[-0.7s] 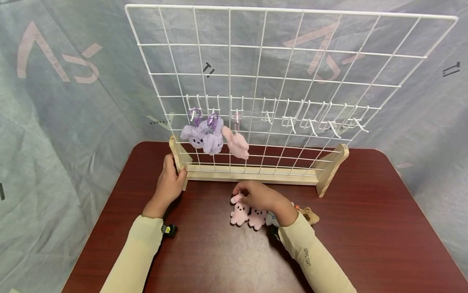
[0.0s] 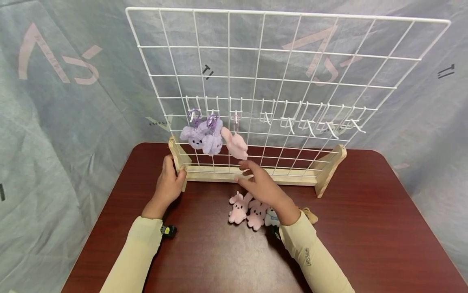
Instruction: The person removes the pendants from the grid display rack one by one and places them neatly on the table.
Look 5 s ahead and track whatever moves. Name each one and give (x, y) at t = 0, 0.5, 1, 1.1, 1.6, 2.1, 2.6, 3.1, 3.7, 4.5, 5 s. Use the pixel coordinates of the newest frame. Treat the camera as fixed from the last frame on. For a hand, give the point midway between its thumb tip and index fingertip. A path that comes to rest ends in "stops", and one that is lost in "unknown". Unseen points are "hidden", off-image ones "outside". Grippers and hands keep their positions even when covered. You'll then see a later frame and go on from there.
pink plush bunny pendant: (235, 144) (234, 146) (235, 151) (236, 154) (235, 160) (236, 164) (240, 165) (236, 165) (229, 173) (220, 199) (219, 206)
right hand: (237, 172) (232, 154) (232, 145) (233, 146) (235, 147) (233, 154) (235, 161) (230, 160) (222, 176) (215, 197) (216, 202)

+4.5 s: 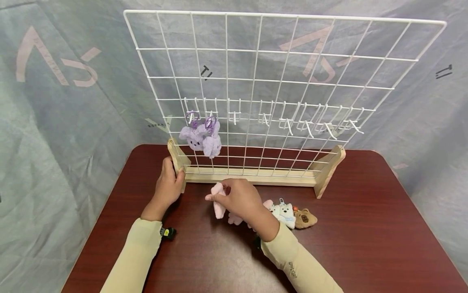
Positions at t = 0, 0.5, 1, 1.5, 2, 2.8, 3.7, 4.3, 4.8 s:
pink plush bunny pendant: (219, 200) (218, 207) stops
purple plush bunny pendant: (211, 144) (211, 144) (211, 144) (211, 144) (211, 144) (218, 158) (215, 165) (211, 172) (207, 182)
right hand: (214, 198) (215, 204) (217, 204) (209, 171) (208, 157) (221, 150) (213, 153) (215, 159) (212, 170)

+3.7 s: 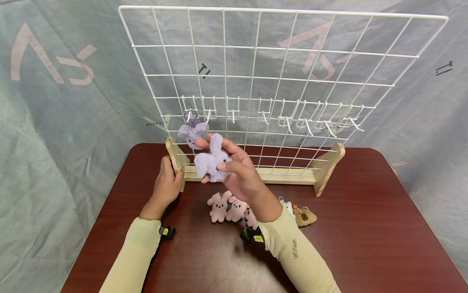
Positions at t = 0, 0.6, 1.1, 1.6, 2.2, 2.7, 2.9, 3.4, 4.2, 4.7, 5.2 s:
purple plush bunny pendant: (214, 164) (210, 171) (205, 182) (197, 195) (199, 205) (200, 208) (201, 206) (202, 201) stops
purple plush bunny pendant: (194, 136) (194, 136) (194, 136) (194, 136) (194, 136) (194, 136) (194, 136) (194, 136) (190, 139) (190, 152) (193, 153)
right hand: (212, 152) (214, 158) (211, 169) (204, 183) (203, 195) (205, 199) (207, 198) (200, 176) (193, 148) (189, 153) (188, 144)

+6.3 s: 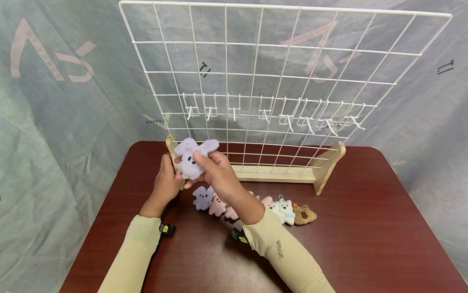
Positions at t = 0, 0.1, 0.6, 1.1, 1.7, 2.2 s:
purple plush bunny pendant: (192, 160) (194, 160) (187, 170) (183, 186) (181, 201) (184, 201)
right hand: (188, 154) (190, 155) (186, 170) (185, 182) (186, 195) (191, 194)

